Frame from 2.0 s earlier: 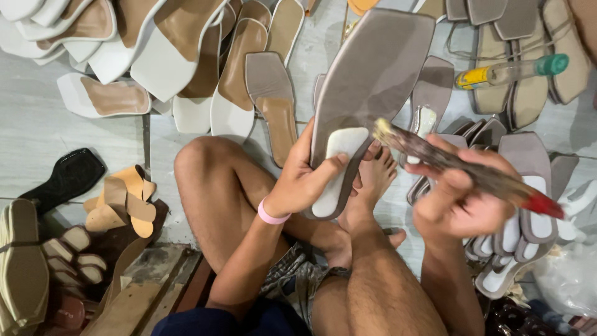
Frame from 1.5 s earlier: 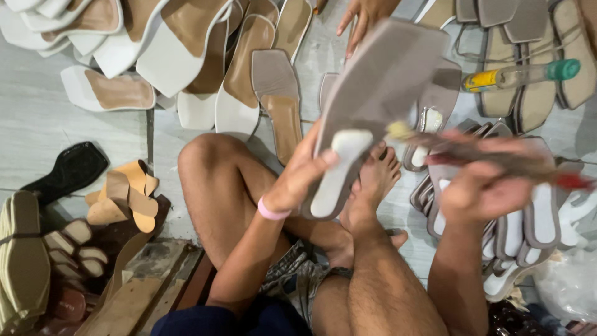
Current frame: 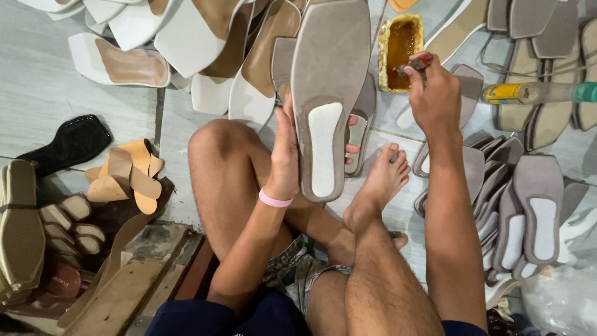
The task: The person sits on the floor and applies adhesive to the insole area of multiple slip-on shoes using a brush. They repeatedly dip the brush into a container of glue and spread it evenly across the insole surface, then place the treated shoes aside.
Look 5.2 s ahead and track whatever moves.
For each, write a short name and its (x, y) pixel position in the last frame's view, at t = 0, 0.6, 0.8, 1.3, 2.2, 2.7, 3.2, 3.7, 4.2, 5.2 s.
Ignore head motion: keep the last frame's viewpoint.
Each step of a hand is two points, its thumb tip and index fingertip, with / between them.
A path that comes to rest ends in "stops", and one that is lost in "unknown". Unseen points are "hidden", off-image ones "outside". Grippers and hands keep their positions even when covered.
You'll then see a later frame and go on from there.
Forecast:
red-tipped glue brush: (415, 64) (456, 60) (459, 64) (419, 63) (507, 95) (430, 150) (415, 148) (397, 165) (405, 142) (376, 198)
taupe insole with white heel pad: (328, 96) (321, 93) (323, 95) (330, 100) (341, 104) (344, 106) (339, 102) (314, 91) (312, 90) (297, 83)
left hand: (275, 108)/(314, 85) (305, 116)/(303, 89) (310, 116)/(305, 90) (317, 121)/(310, 92) (336, 138)/(319, 97) (337, 142)/(316, 99) (334, 139)/(311, 95) (319, 123)/(294, 86) (316, 124)/(287, 90) (307, 115)/(277, 78)
right hand: (408, 68)/(414, 60) (450, 58)/(455, 51) (453, 60)/(458, 55) (412, 63)/(416, 57) (500, 96)/(500, 85) (419, 145)/(430, 131) (409, 147)/(419, 132) (391, 166)/(395, 152) (396, 147)/(399, 134) (362, 197)/(378, 179)

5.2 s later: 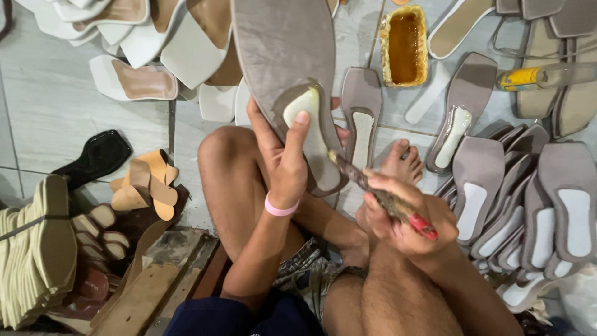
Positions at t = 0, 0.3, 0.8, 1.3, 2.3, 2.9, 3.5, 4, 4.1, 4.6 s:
red-tipped glue brush: (382, 196) (397, 191) (394, 168) (395, 205) (455, 150) (431, 153) (408, 217) (371, 246) (373, 247) (396, 262)
taupe insole with white heel pad: (294, 84) (295, 82) (312, 91) (307, 88) (337, 93) (330, 91) (299, 90) (303, 85) (300, 85) (312, 88)
left hand: (306, 115)/(274, 81) (307, 115)/(275, 79) (323, 127)/(288, 98) (318, 120)/(286, 85) (336, 140)/(311, 97) (331, 134)/(304, 93) (307, 114)/(281, 78) (310, 108)/(284, 76) (307, 108)/(284, 76) (313, 107)/(298, 76)
right hand: (368, 195)/(383, 176) (380, 192)/(392, 177) (376, 173)/(383, 153) (377, 207)/(392, 186) (435, 148)/(449, 123) (414, 154)/(421, 135) (392, 218)/(402, 198) (372, 251)/(376, 231) (369, 244)/(374, 228) (376, 260)/(382, 238)

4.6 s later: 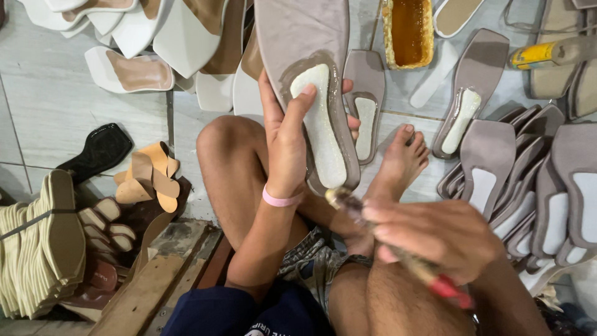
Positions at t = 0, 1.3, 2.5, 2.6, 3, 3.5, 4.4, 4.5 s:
red-tipped glue brush: (398, 248) (401, 235) (392, 234) (397, 213) (382, 165) (426, 194) (409, 183) (378, 210)
taupe insole with white heel pad: (308, 70) (327, 78) (357, 84) (361, 84) (361, 81) (361, 87) (367, 90) (356, 85)
left hand: (309, 90)/(294, 58) (327, 106)/(314, 70) (286, 98)/(345, 75) (291, 99)/(343, 75) (292, 96)/(337, 60) (295, 97)/(344, 71) (300, 91)/(359, 80) (290, 85)/(358, 79)
right hand: (378, 247)/(383, 224) (390, 229)/(398, 210) (377, 232)/(378, 215) (376, 212)/(377, 195) (368, 164)/(374, 152) (391, 194)/(404, 174) (389, 187)/(393, 170) (367, 214)/(373, 197)

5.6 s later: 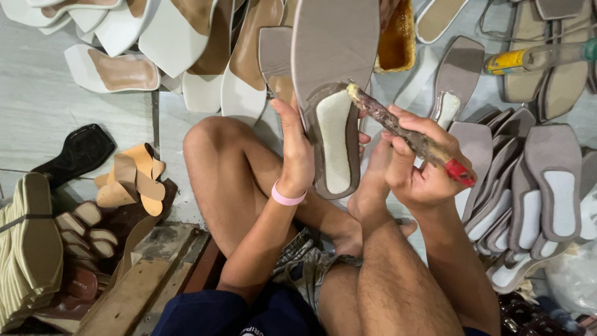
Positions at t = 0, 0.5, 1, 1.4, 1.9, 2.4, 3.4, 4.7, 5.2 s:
red-tipped glue brush: (410, 135) (392, 175) (432, 172) (401, 198) (428, 184) (447, 163) (398, 154) stops
taupe insole with white heel pad: (334, 86) (321, 83) (331, 84) (318, 80) (333, 85) (319, 88) (319, 104) stops
left hand: (273, 99)/(329, 78) (264, 95)/(329, 82) (275, 92)/(342, 84) (262, 91)/(337, 85) (265, 97)/(333, 82) (262, 94)/(326, 89) (278, 83)/(334, 93) (284, 85)/(336, 93) (283, 78)/(336, 84)
right hand: (400, 132)/(414, 120) (382, 176)/(392, 160) (412, 177)/(423, 154) (387, 197)/(398, 179) (414, 186)/(418, 167) (460, 168)/(449, 155) (418, 146)/(401, 142) stops

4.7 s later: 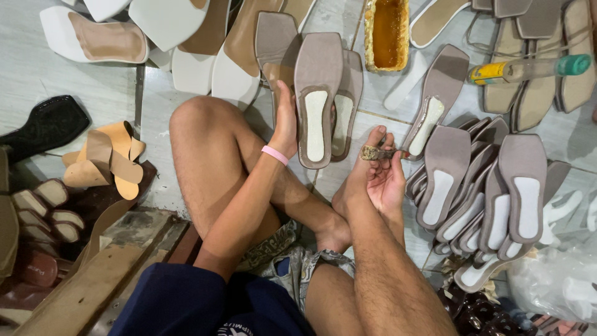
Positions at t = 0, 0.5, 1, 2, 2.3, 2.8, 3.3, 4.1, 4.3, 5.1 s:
taupe insole with white heel pad: (317, 98) (316, 96) (318, 95) (319, 90) (318, 93) (319, 92) (326, 89) (327, 93) stops
left hand: (279, 74)/(329, 87) (279, 65)/(330, 78) (280, 68)/(326, 76) (276, 66)/(333, 84) (275, 70)/(330, 86) (278, 71)/(332, 85) (287, 69)/(336, 78) (287, 72)/(337, 86) (287, 72)/(338, 86) (295, 76)/(341, 87)

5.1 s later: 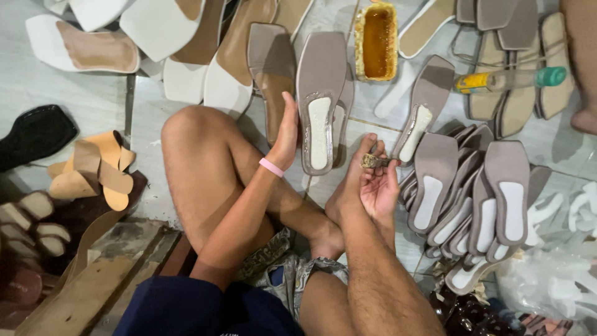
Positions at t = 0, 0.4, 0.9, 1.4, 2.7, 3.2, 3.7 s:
red-tipped glue brush: (381, 161) (383, 164) (405, 192) (414, 209) (440, 212) (439, 206) (452, 199)
taupe insole with white heel pad: (320, 102) (314, 106) (340, 155) (373, 143) (382, 134) stops
taupe insole with white heel pad: (432, 181) (432, 181) (432, 181) (432, 181) (423, 179) (426, 184) (419, 159)
left hand: (287, 85)/(332, 95) (282, 90)/(322, 98) (320, 136)/(342, 143) (368, 117)/(372, 123) (329, 151)/(327, 133) (335, 164)/(342, 139) (368, 184)/(374, 151)
right hand: (400, 147)/(383, 140) (404, 149)/(386, 143) (417, 180)/(401, 168) (401, 179)/(388, 172) (417, 210)/(431, 220) (414, 209)/(430, 220) (405, 196)/(429, 211)

